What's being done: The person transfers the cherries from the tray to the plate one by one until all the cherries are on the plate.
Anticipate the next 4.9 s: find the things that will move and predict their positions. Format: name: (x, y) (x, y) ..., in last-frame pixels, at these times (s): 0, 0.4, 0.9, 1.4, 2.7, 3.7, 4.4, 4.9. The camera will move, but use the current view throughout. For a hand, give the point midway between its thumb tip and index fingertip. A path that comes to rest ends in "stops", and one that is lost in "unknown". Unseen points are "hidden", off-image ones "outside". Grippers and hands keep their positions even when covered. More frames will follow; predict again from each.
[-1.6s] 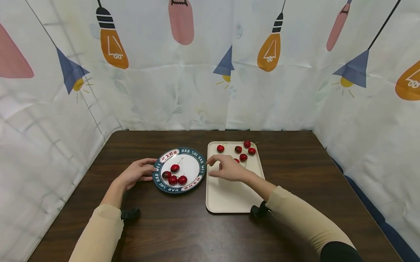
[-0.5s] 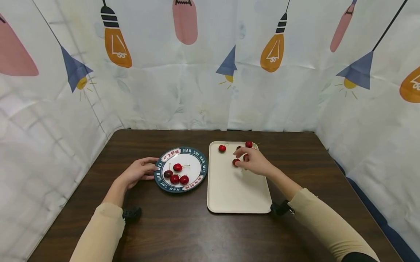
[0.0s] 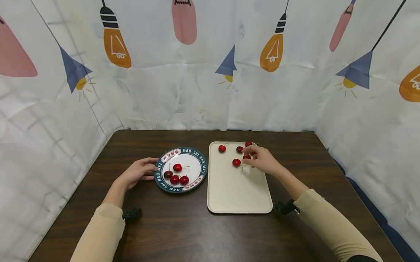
red cherry: (247, 158) (247, 158) (247, 158) (246, 158) (244, 156) (226, 155) (214, 160) (207, 164)
right hand: (237, 157) (240, 157) (240, 158) (240, 158) (238, 158) (219, 157) (207, 163) (199, 167)

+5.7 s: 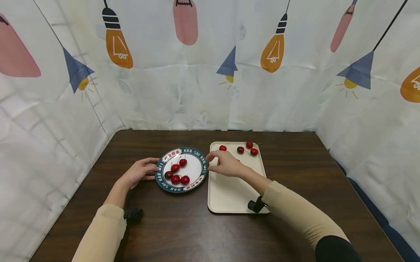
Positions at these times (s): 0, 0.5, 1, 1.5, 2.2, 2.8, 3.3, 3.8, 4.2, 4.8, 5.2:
red cherry: (236, 163) (236, 163) (236, 163) (235, 162) (236, 163) (228, 159) (216, 161) (206, 165) (199, 168) (191, 170) (191, 170)
right hand: (201, 166) (217, 161) (229, 158) (229, 163) (228, 165) (220, 162) (209, 163) (197, 168) (191, 171) (189, 171) (195, 170)

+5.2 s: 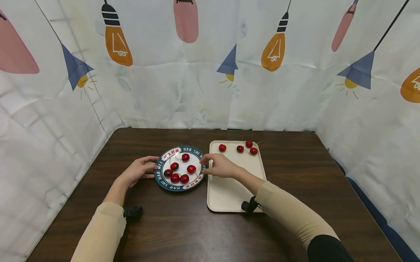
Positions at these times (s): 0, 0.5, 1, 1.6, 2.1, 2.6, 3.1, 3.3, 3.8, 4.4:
right hand: (195, 169) (201, 168) (209, 166) (221, 159) (232, 156) (243, 152) (247, 150) (246, 151) (245, 154) (245, 155)

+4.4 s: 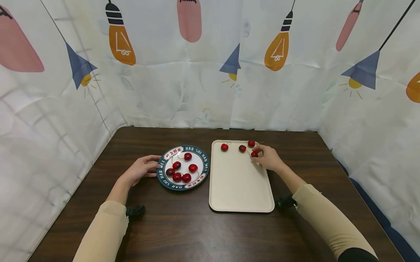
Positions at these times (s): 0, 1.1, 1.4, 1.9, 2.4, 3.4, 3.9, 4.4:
red cherry: (255, 154) (244, 152) (240, 153) (231, 156) (222, 159) (210, 164) (204, 167) (196, 174)
right hand: (247, 155) (236, 153) (232, 154) (223, 158) (214, 162) (202, 167) (195, 170) (195, 171)

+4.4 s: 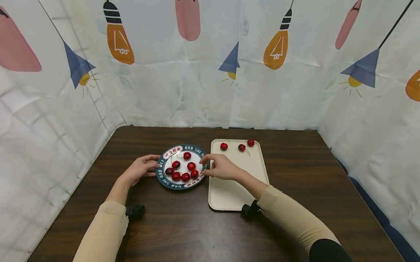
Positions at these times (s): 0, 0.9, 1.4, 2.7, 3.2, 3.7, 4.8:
right hand: (194, 170) (214, 163) (225, 157) (245, 143) (245, 142) (243, 145) (243, 149)

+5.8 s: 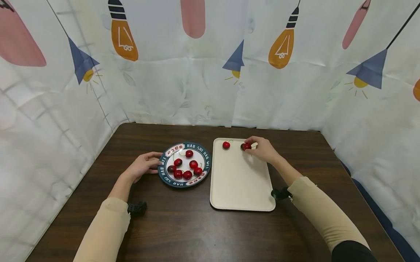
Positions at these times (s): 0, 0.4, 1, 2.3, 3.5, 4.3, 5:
red cherry: (247, 146) (242, 146) (233, 151) (220, 154) (206, 158) (197, 162) (195, 162)
right hand: (240, 147) (234, 148) (225, 153) (211, 155) (197, 161) (186, 165) (183, 165)

